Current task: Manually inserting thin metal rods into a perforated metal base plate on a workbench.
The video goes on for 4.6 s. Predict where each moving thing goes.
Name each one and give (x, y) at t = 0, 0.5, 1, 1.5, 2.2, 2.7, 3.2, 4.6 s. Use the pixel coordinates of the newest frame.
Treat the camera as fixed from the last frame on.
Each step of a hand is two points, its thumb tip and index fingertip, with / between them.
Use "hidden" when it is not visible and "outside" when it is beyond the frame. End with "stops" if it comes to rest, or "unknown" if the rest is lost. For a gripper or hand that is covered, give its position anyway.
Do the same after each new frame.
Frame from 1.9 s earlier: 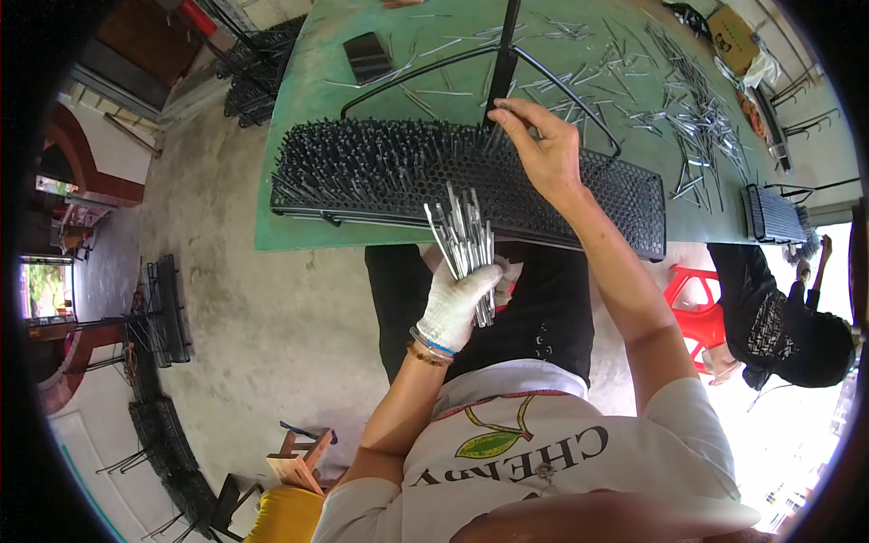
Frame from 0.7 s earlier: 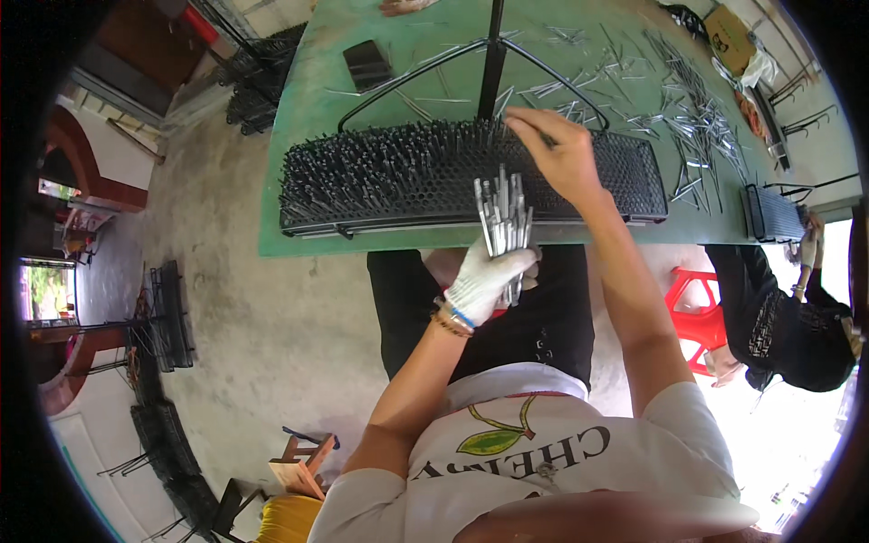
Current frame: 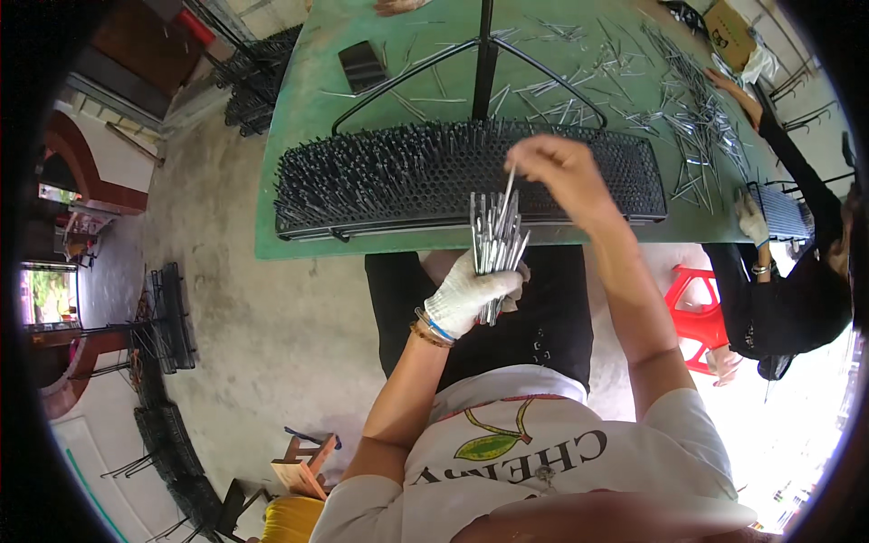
small bunch of metal rods: (508, 190) (506, 125) hidden hidden hidden hidden hidden hidden
left hand: (520, 283)/(522, 268) (515, 254)/(517, 243) stops
right hand: (518, 156)/(511, 158) (521, 103)/(527, 89) (496, 129)/(496, 116) (512, 188)/(509, 195) (545, 99)/(548, 94) (526, 115)/(527, 96) (533, 117)/(534, 102) (517, 120)/(514, 103)

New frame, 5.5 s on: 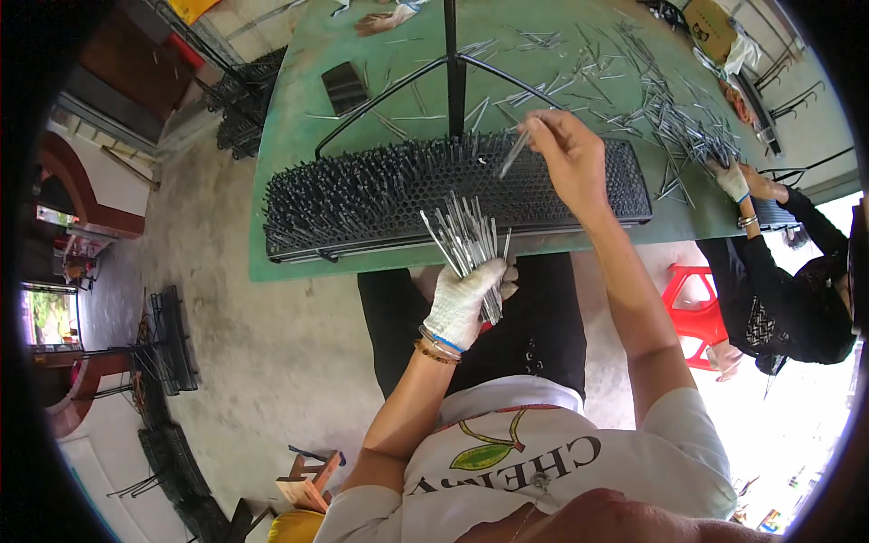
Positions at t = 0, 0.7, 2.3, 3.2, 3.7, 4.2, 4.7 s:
bundle of thin metal rods: (472, 252) (471, 252) (462, 253) (461, 258) (457, 260) (456, 259) (451, 256)
small bunch of metal rods: (515, 152) (481, 143) hidden hidden hidden hidden hidden
left hand: (502, 266)/(499, 251) (497, 266)/(497, 254) (491, 258)/(489, 243) (487, 270)/(489, 260) (482, 271)/(488, 270) (484, 268)/(489, 265) (480, 269)/(484, 262)
right hand: (530, 127)/(524, 121) (495, 137)/(490, 124) (483, 217)/(484, 219) (452, 144)/(451, 131) (443, 159)/(436, 143) (447, 156)/(442, 141) (469, 192)/(469, 197)

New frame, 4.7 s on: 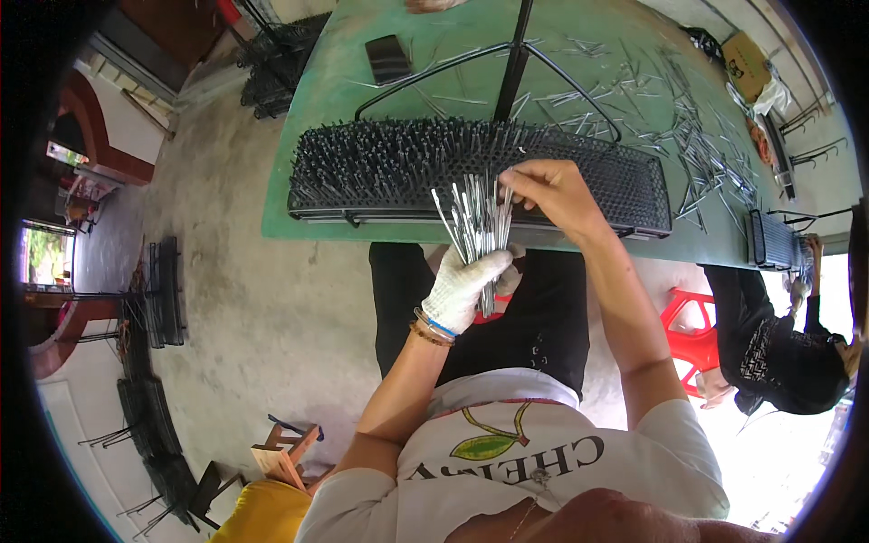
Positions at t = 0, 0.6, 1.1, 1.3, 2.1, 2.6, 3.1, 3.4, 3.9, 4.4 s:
small bunch of metal rods: hidden hidden hidden hidden (500, 176) (479, 138) (478, 139) hidden hidden hidden
small bunch of metal rods: hidden hidden hidden hidden hidden hidden hidden hidden (482, 203) (500, 166)
right hand: (506, 177)/(503, 183) (516, 115)/(515, 105) (504, 137)/(500, 118) (501, 135)/(497, 119) (507, 156)/(503, 160) (486, 128)/(490, 112) (485, 128)/(490, 111) (476, 139)/(475, 118) (481, 190)/(478, 185) (511, 138)/(505, 138)

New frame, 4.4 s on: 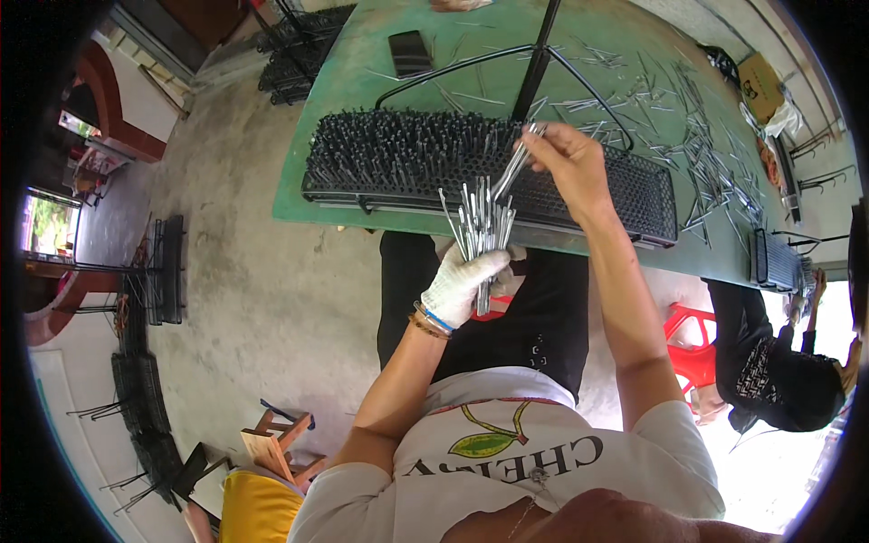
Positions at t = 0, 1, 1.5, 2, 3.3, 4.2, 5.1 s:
small bunch of metal rods: (515, 163) (482, 138) (483, 140) hidden hidden hidden hidden
small bunch of metal rods: hidden hidden hidden hidden (527, 152) (512, 138) hidden
right hand: (528, 136)/(522, 136) (487, 134)/(486, 119) (486, 137)/(485, 123) (484, 140)/(479, 123) (541, 127)/(538, 124) (515, 140)/(515, 128) (505, 172)/(509, 164)

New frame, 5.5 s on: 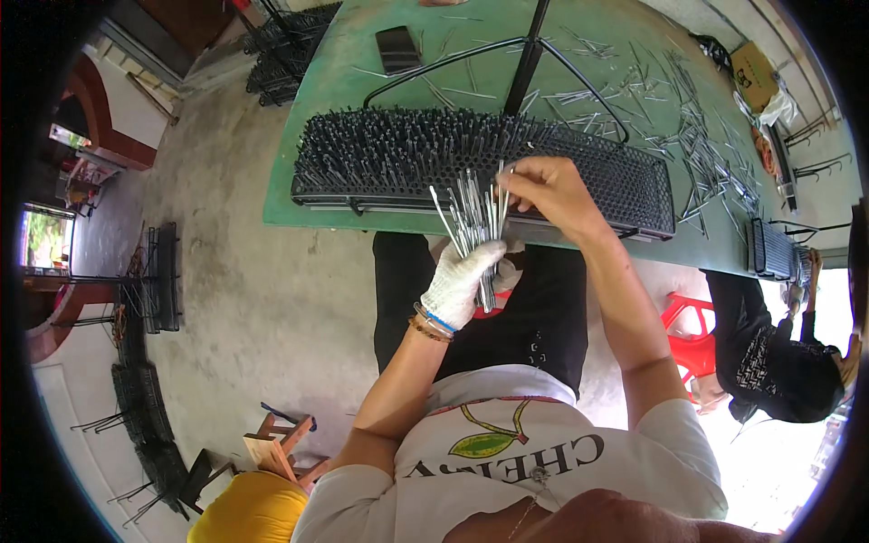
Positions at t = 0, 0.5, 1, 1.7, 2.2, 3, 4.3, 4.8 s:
bundle of thin metal rods: (477, 233) (475, 233) (478, 231) (264, 192) (246, 205) (361, 279) (372, 300) (366, 248)
small bunch of metal rods: (501, 193) (500, 138) (500, 135) hidden hidden hidden hidden hidden
left hand: (501, 250)/(502, 235) (496, 244)/(499, 236) (505, 244)/(506, 237) (282, 186)/(265, 179) (262, 194)/(266, 192) (388, 281)/(392, 273) (380, 290)/(395, 280) (413, 264)/(410, 241)
right hand: (503, 179)/(501, 183) (510, 122)/(513, 110) (506, 123)/(513, 112) (504, 143)/(499, 125) (510, 132)/(501, 113) (507, 138)/(498, 120) (497, 134)/(486, 121) (488, 184)/(471, 180)

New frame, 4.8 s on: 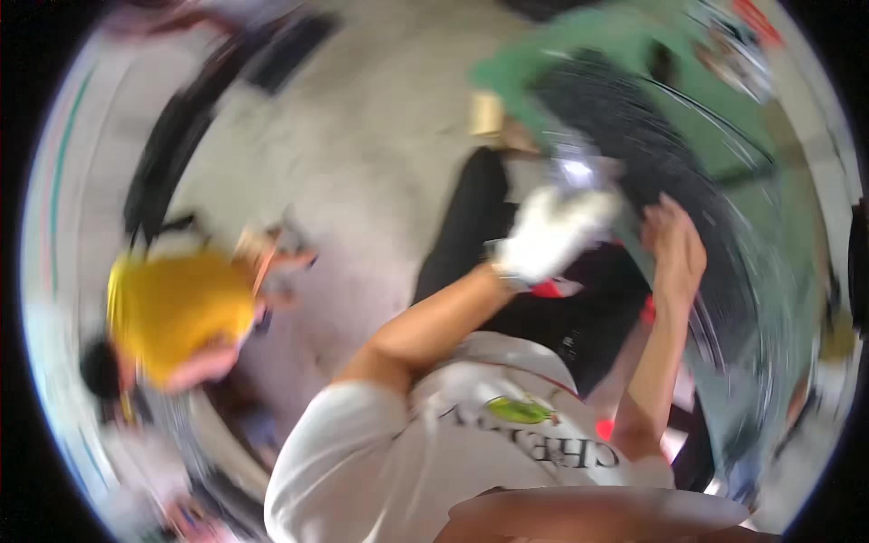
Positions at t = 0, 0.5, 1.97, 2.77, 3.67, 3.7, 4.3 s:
bundle of thin metal rods: (576, 168) (603, 260) (794, 292) (774, 284) (620, 249) (620, 250) (620, 233)
left hand: (605, 212)/(607, 196) (605, 237)/(591, 216) (782, 320)/(810, 271) (791, 308)/(774, 301) (630, 269)/(634, 266) (630, 271)/(634, 267) (632, 255)/(635, 248)
right hand: (678, 214)/(660, 200) (559, 196)/(527, 186) (797, 268)/(798, 261) (798, 249)/(793, 250) (642, 249)/(633, 255) (642, 251)/(634, 257) (657, 230)/(651, 229)

